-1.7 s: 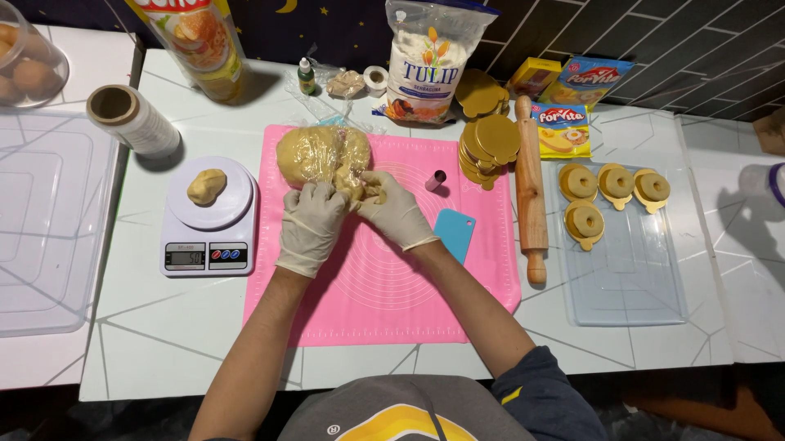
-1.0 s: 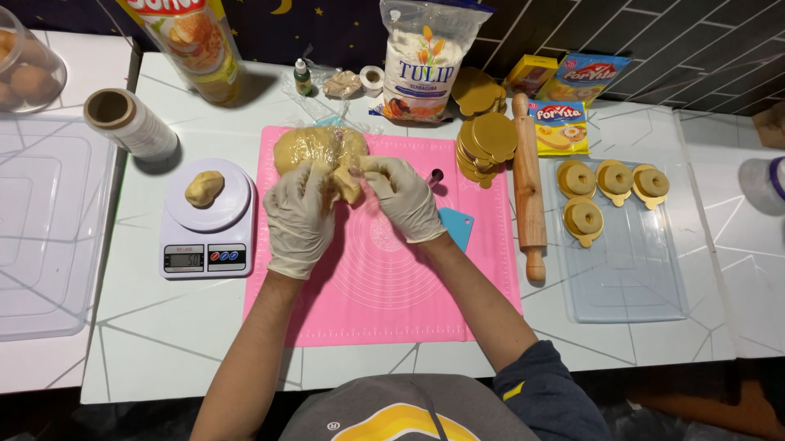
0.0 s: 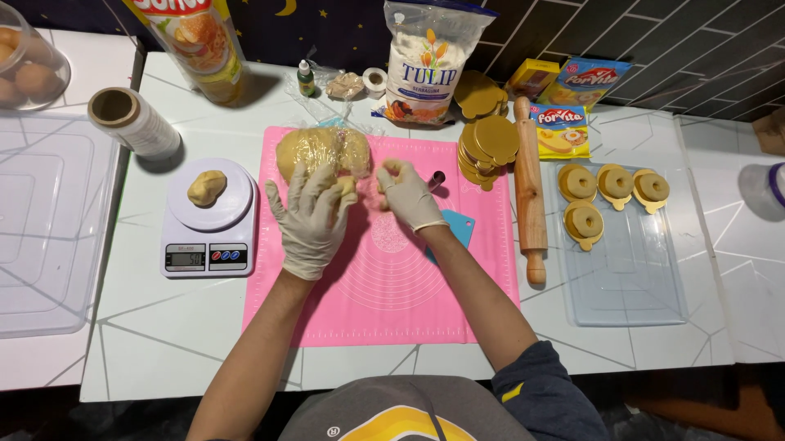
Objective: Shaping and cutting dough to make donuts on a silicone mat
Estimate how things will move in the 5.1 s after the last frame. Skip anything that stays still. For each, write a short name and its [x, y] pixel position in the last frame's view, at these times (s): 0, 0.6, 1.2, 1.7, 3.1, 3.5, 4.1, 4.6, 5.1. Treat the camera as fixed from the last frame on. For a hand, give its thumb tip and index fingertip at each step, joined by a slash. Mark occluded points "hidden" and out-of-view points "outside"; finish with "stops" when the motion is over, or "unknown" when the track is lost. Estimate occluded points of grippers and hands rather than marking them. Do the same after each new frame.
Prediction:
small dough piece: [207, 187] [207, 187] [207, 187] [207, 187] [395, 240] [395, 236] [402, 236] stops
blue plastic dough scraper: [453, 235] [453, 235] [453, 235] [453, 235] [453, 235] [453, 235] [461, 228] [483, 212] [478, 206]
left hand: [356, 193]/[341, 189] [359, 198]/[361, 195] [336, 187]/[331, 188] [268, 206]/[279, 172] [390, 259]/[388, 228] [391, 247]/[388, 226] [418, 261]/[412, 232] [419, 266]/[411, 216] [418, 266]/[412, 219]
right hand: [376, 169]/[384, 164] [370, 142]/[372, 160] [351, 178]/[363, 194] [338, 226]/[337, 188] [392, 265]/[397, 221] [398, 246]/[399, 218] [443, 251]/[486, 201] [477, 204]/[492, 167] [441, 194]/[462, 159]

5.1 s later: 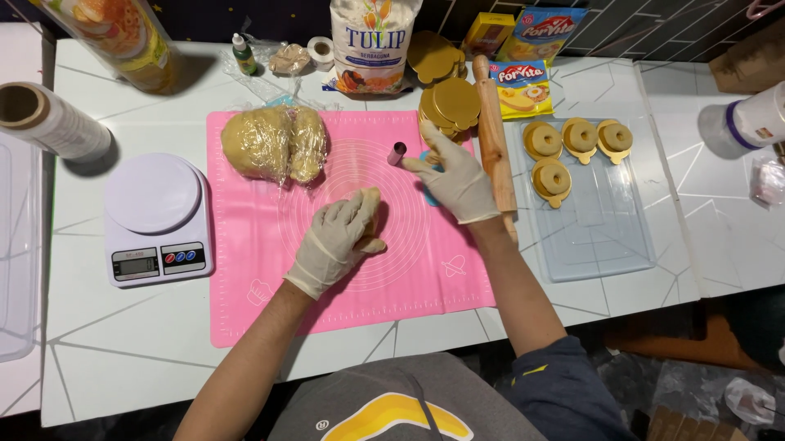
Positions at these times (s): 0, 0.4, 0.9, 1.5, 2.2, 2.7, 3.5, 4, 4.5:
small metal tube cutter: [396, 153] [399, 119] stops
wooden rolling pin: [494, 147] [494, 147] [491, 147] [487, 124] [364, 215] [361, 234] [355, 222] [355, 222] [357, 208]
left hand: [388, 245]/[375, 197] [387, 233]/[371, 210] [357, 224]/[355, 222] [369, 231]/[359, 221] [339, 217]/[330, 174] [342, 248]/[329, 217] [333, 220]/[321, 209] [356, 215]/[361, 213] [350, 202]/[344, 177]
right hand: [403, 167]/[420, 128] [386, 126]/[397, 119] [469, 169]/[521, 151] [474, 187]/[528, 143] [388, 235]/[381, 186] [384, 245]/[385, 211] [374, 212]/[379, 199] [373, 220]/[364, 197] [380, 190]/[374, 162]

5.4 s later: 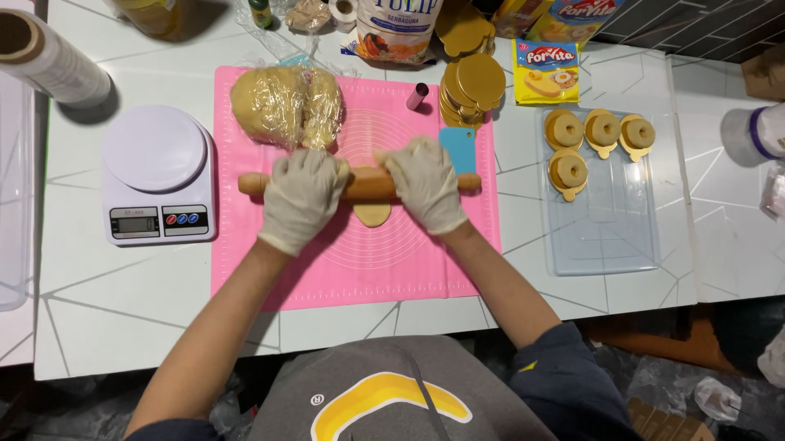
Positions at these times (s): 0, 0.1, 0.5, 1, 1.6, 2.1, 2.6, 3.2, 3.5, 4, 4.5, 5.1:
wooden rolling pin: [361, 184] [362, 197] [360, 173] [362, 183] [360, 185] [365, 206] [364, 207] [363, 198] [362, 208] [362, 206] [360, 193] [356, 194]
left hand: [338, 178]/[330, 177] [351, 196]/[335, 198] [349, 154]/[338, 156] [347, 171]/[342, 170] [348, 178]/[347, 164] [360, 203]/[350, 196] [355, 209]/[351, 193] [359, 188]/[355, 153] [358, 218]/[357, 177] [359, 216]/[355, 171] [364, 189]/[360, 144] [359, 189]/[353, 149]
right hand: [388, 162]/[388, 156] [391, 192]/[384, 181] [386, 140]/[385, 136] [394, 164]/[387, 136] [394, 170]/[389, 142] [396, 210]/[394, 172] [395, 210]/[393, 177] [398, 192]/[389, 162] [389, 222]/[396, 177] [390, 214]/[399, 172] [388, 189]/[390, 152] [381, 192]/[383, 152]

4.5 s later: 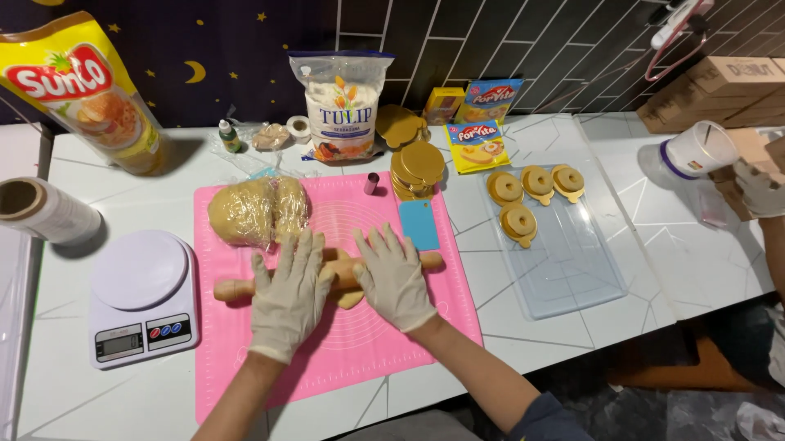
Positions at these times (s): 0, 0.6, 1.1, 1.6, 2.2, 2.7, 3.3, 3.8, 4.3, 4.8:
small dough piece: [343, 281] [343, 281] [343, 281] [343, 278] [343, 279] [346, 283] [356, 257] [355, 260] [355, 259] [358, 267]
wooden rolling pin: [330, 276] [327, 277] [331, 289] [470, 189] [463, 199] [459, 207] stops
left hand: [332, 271]/[323, 233] [329, 272]/[318, 238] [347, 346]/[352, 316] [339, 272]/[311, 243] [339, 266]/[325, 257] [348, 267]/[342, 256] [378, 277]/[368, 265] [369, 269]/[360, 258] [376, 278]/[360, 254] [374, 290]/[364, 272]
right hand: [355, 268]/[352, 235] [350, 271]/[347, 236] [362, 310]/[364, 270] [463, 223]/[477, 215] [458, 224]/[491, 208] [359, 244]/[348, 225] [365, 240]/[361, 247] [362, 237]/[362, 243] [357, 237]/[360, 239] [355, 245]/[353, 246]

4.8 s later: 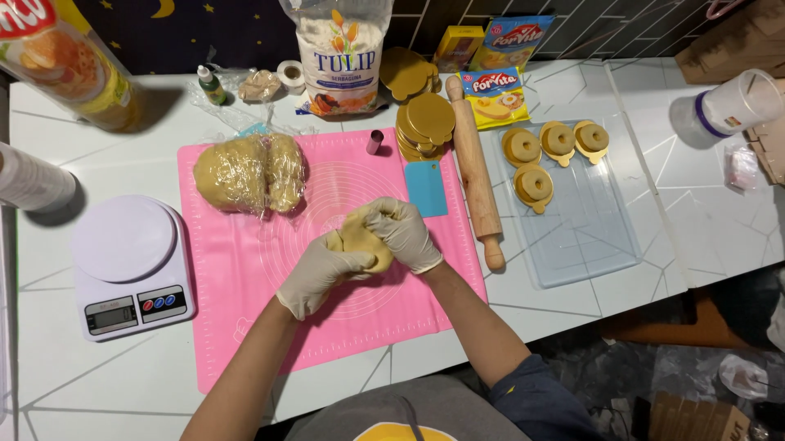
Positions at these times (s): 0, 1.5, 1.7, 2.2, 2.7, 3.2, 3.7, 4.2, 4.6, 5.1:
small dough piece: [364, 241] [333, 215] [322, 212] [323, 205] [342, 219] [338, 215] [334, 229] [313, 229] [307, 226] [323, 218]
left hand: [381, 261]/[370, 241] [373, 222]/[386, 198] [336, 213]/[345, 190] [393, 226]/[371, 173] [379, 224]/[337, 153] [379, 227]/[336, 170] [377, 226]/[335, 178] [370, 226]/[329, 184] [357, 227]/[316, 190] [355, 228]/[316, 196]
right hand: [360, 213]/[357, 213] [357, 191]/[341, 161] [351, 205]/[333, 172] [354, 189]/[338, 176] [354, 215]/[341, 213] [350, 194]/[332, 183] [339, 210]/[321, 207] [324, 216]/[309, 199] [326, 260]/[304, 204] [343, 221]/[333, 209]

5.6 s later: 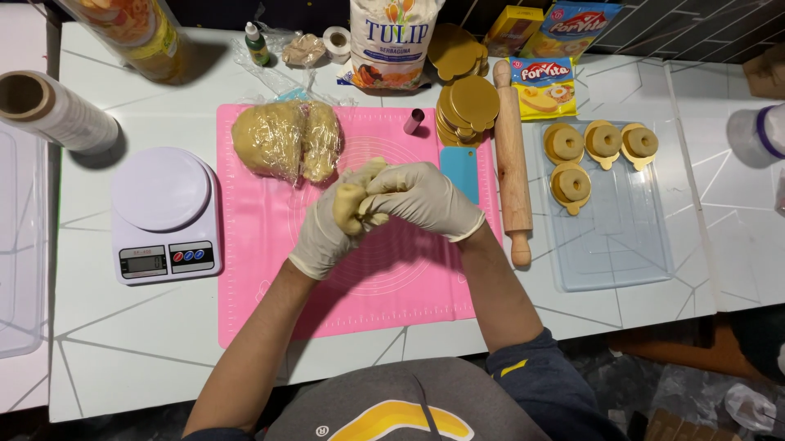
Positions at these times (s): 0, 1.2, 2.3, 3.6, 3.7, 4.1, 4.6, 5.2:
small dough piece: [350, 207] [349, 206] [359, 182] [361, 172] [353, 181] [361, 182] [361, 173] [369, 158]
left hand: [386, 200]/[352, 166] [401, 234]/[370, 145] [342, 205]/[360, 185] [385, 185]/[330, 130] [367, 179]/[343, 135] [392, 185]/[372, 145] [345, 141]/[365, 136] [355, 103]/[386, 103]
right hand: [362, 209]/[358, 205] [367, 207]/[356, 212] [357, 200]/[344, 148] [370, 172]/[364, 160] [371, 179]/[363, 172] [373, 184]/[362, 170] [361, 170]/[365, 152] [375, 154]/[372, 127]

